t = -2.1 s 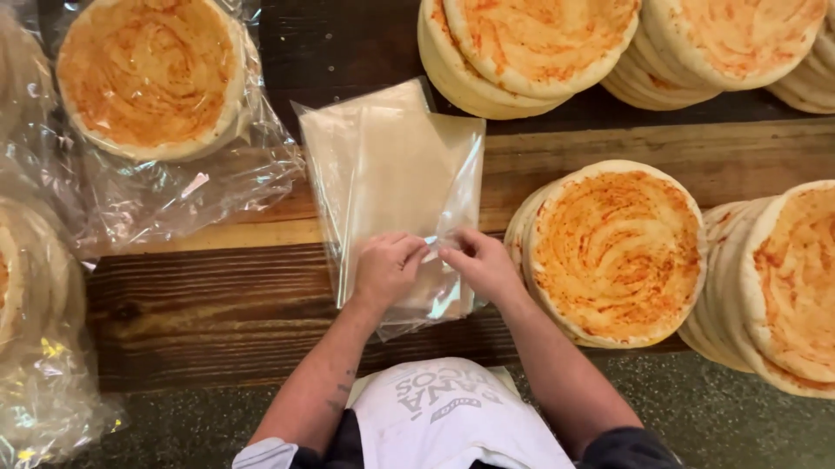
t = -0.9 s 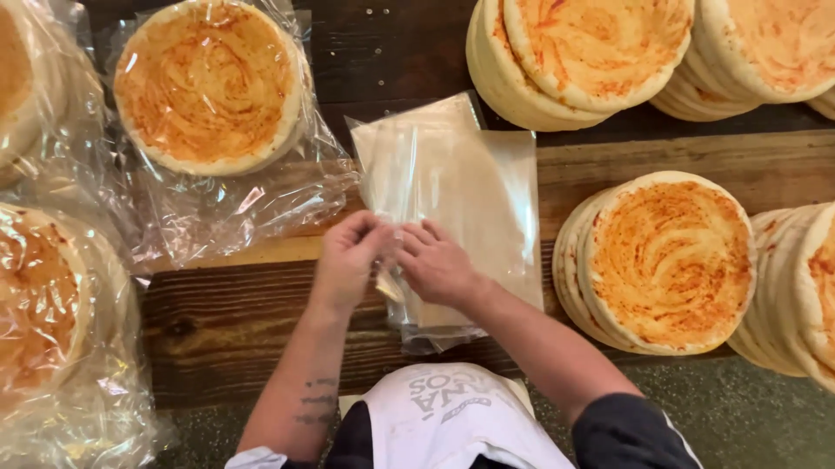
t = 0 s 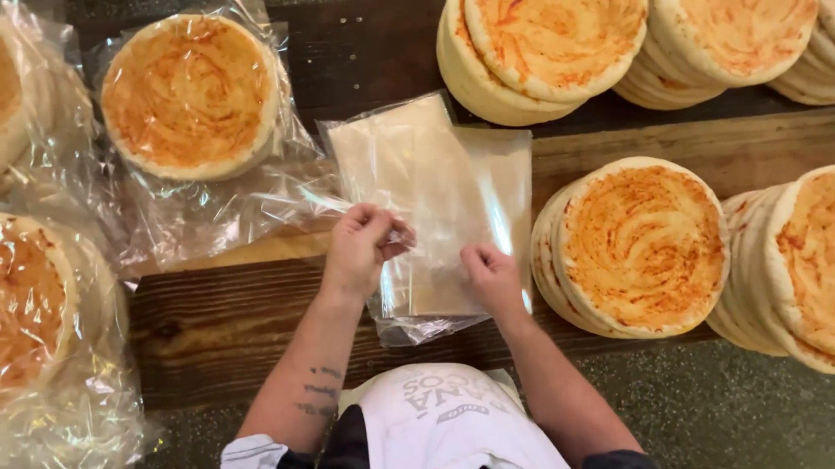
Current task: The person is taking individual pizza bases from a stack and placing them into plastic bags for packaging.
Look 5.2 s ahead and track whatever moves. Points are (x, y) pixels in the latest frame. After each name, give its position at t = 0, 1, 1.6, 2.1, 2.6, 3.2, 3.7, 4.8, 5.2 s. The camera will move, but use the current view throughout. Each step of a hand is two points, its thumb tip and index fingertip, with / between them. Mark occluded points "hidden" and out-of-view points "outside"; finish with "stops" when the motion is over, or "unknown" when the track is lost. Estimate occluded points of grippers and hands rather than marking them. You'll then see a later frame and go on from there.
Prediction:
sauced pizza base: (643, 248) (643, 248) (654, 251) (399, 342) (399, 340) (399, 340) (234, 161) (175, 86) (175, 86)
clear plastic bag: (417, 228) (410, 215) (402, 204) (405, 199) (389, 197) (406, 294) (240, 139) (188, 127) (188, 127)
left hand: (393, 213)/(385, 218) (375, 266)/(380, 268) (403, 261)/(397, 274) (384, 256)/(387, 254) (332, 294)/(318, 284) (350, 407)/(351, 414) outside (370, 220)/(360, 204) (484, 267)/(482, 254)
right hand: (461, 255)/(466, 279) (475, 283)/(484, 274) (667, 201)/(684, 177) (461, 301)/(480, 291) (465, 253)/(482, 236) (513, 380)/(511, 386) outside (476, 277)/(473, 287) (528, 309)/(524, 313)

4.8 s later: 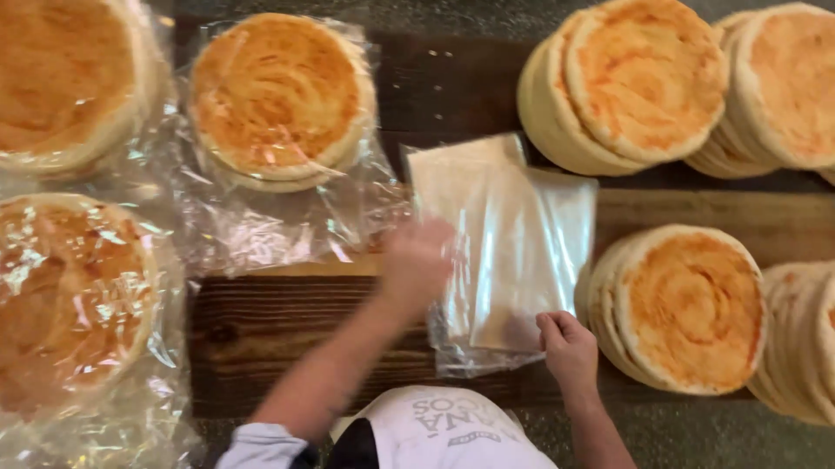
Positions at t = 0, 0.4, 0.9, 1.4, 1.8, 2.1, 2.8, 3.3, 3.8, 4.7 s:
sauced pizza base: (689, 310) (689, 310) (689, 310) (689, 310) (689, 310) (689, 310) (689, 310) (689, 310) (689, 310) (663, 373)
clear plastic bag: (528, 261) (528, 259) (532, 262) (497, 261) (506, 259) (518, 256) (372, 208) (480, 251) (468, 215) (466, 233)
left hand: (447, 250)/(439, 233) (541, 307)/(542, 294) (553, 319)/(547, 309) (455, 250)/(461, 255) (539, 309)/(537, 269) (528, 309)/(517, 289) (344, 151)/(353, 132) (483, 209)/(484, 202) (385, 268)/(396, 256) (489, 272)/(483, 265)
right hand: (541, 318)/(537, 328) (591, 357)/(587, 360) (543, 278)/(540, 280) (526, 249)/(528, 276) (528, 268)/(517, 265) (534, 273)/(540, 288) (479, 270)/(471, 257) (510, 302)/(526, 300) (561, 292)/(568, 295) (712, 345)/(715, 318)

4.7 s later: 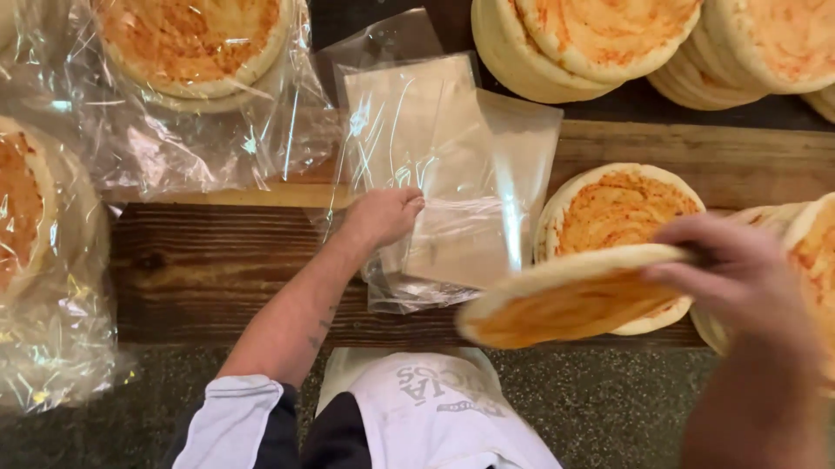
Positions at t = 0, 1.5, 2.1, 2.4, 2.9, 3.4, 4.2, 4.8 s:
sauced pizza base: (574, 297) (335, 179) (181, 5) stops
sauced pizza base: (622, 219) (622, 219) (622, 219) (622, 219) (622, 219) (622, 219) (622, 219) (633, 241)
clear plastic bag: (411, 163) (323, 136) (196, 43) (196, 62) stops
clear plastic bag: hidden hidden (396, 182) (396, 182) (409, 181) (432, 200) (443, 159) (429, 153)
left hand: (423, 200)/(423, 195) outside (84, 105)/(74, 86) (350, 212)/(347, 207) (425, 228)/(420, 226) (469, 265)/(453, 255) (348, 149)/(371, 128) (417, 218)/(428, 209)
right hand: (640, 273)/(647, 245) outside (321, 151)/(322, 145) (410, 214)/(416, 234) (475, 250)/(476, 246) (448, 221)/(450, 248) (529, 204)/(530, 212) (646, 193)/(675, 162)

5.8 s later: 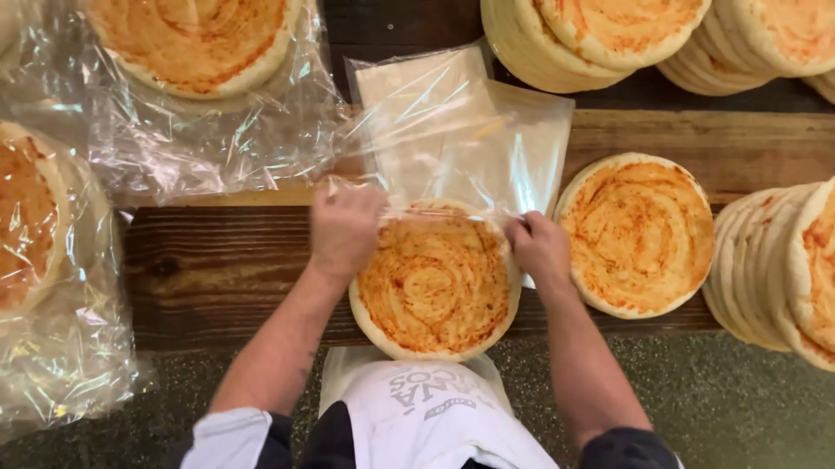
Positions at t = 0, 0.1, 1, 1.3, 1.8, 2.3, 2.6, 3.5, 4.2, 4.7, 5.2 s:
sauced pizza base: (434, 280) (434, 280) (338, 35) outside outside stops
clear plastic bag: (437, 150) (436, 163) outside outside (202, 39) stops
clear plastic bag: hidden hidden hidden hidden (486, 176) (500, 180) (503, 182) (512, 179) (401, 147) outside (467, 166)
left hand: (373, 219)/(377, 212) (344, 241)/(339, 230) outside outside (346, 165)/(339, 138) (510, 233)/(507, 221) (520, 239)/(517, 225) (505, 221)/(504, 217) (326, 159)/(324, 164) outside (526, 244)/(503, 243)
right hand: (503, 232)/(511, 235) (515, 252)/(520, 258) outside (409, 19)/outside (417, 233)/(418, 230) (543, 298)/(542, 305) (569, 282)/(569, 287) (534, 242)/(545, 221) (419, 198)/(418, 175) (455, 175)/(457, 156) (534, 209)/(522, 235)

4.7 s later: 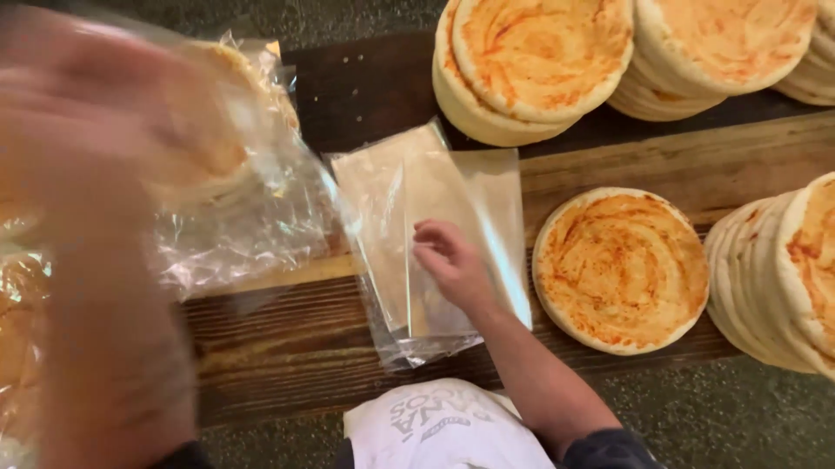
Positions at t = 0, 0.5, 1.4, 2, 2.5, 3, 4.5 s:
sauced pizza base: (621, 270) (621, 270) (621, 270) (621, 270) (619, 270) (505, 323) (422, 317)
clear plastic bag: (248, 150) (426, 238) (427, 253) (417, 212) (431, 220) (416, 206) (423, 300)
left hand: (160, 82)/(149, 103) (498, 301)/(477, 303) (398, 242)/(396, 247) (375, 269)/(391, 252) (438, 275)/(418, 280) (423, 263)/(423, 263) (353, 408)/(355, 403)
right hand: (415, 251)/(415, 234) (508, 265)/(500, 291) (472, 308)/(471, 319) (511, 271)/(521, 261) (636, 230)/(675, 203) (583, 326)/(598, 333) (524, 402)/(524, 406)

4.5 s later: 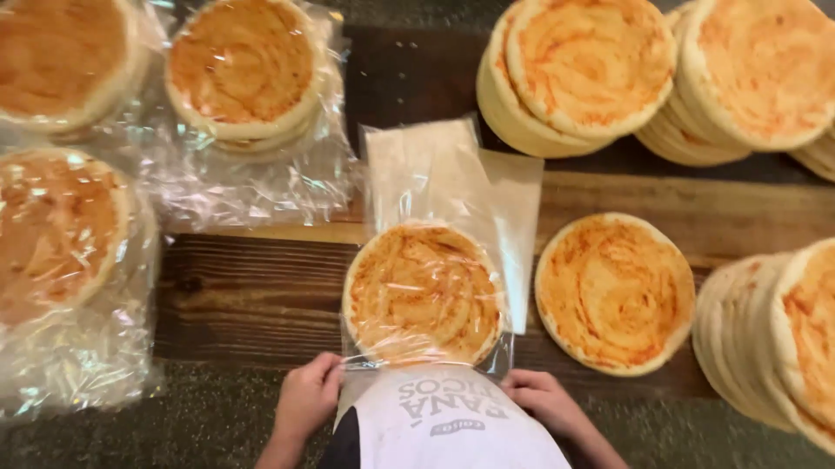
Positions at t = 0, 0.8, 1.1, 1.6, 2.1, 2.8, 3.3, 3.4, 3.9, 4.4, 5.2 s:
sauced pizza base: (424, 296) outside (243, 65) stops
clear plastic bag: (428, 280) outside (247, 101) stops
clear plastic bag: hidden hidden hidden (462, 222) (475, 236) (482, 238) (383, 241) (390, 227) (353, 137) (464, 217) (440, 203)
left hand: (339, 366)/(342, 363) outside (184, 173)/(172, 144) (434, 245)/(431, 232) (498, 287)/(492, 272) (461, 237)/(452, 236) (334, 222)/(336, 225) (329, 222)/(326, 227) (374, 127)/(392, 150) (438, 195)/(439, 204) (398, 238)/(406, 236)
right hand: (506, 395)/(506, 399) outside (342, 192)/(345, 182) (483, 283)/(477, 296) (533, 299)/(534, 298) (433, 273)/(435, 274) (409, 266)/(410, 239) (412, 273)/(412, 238) (455, 225)/(451, 210) (519, 286)/(525, 294) (548, 261)/(544, 251)

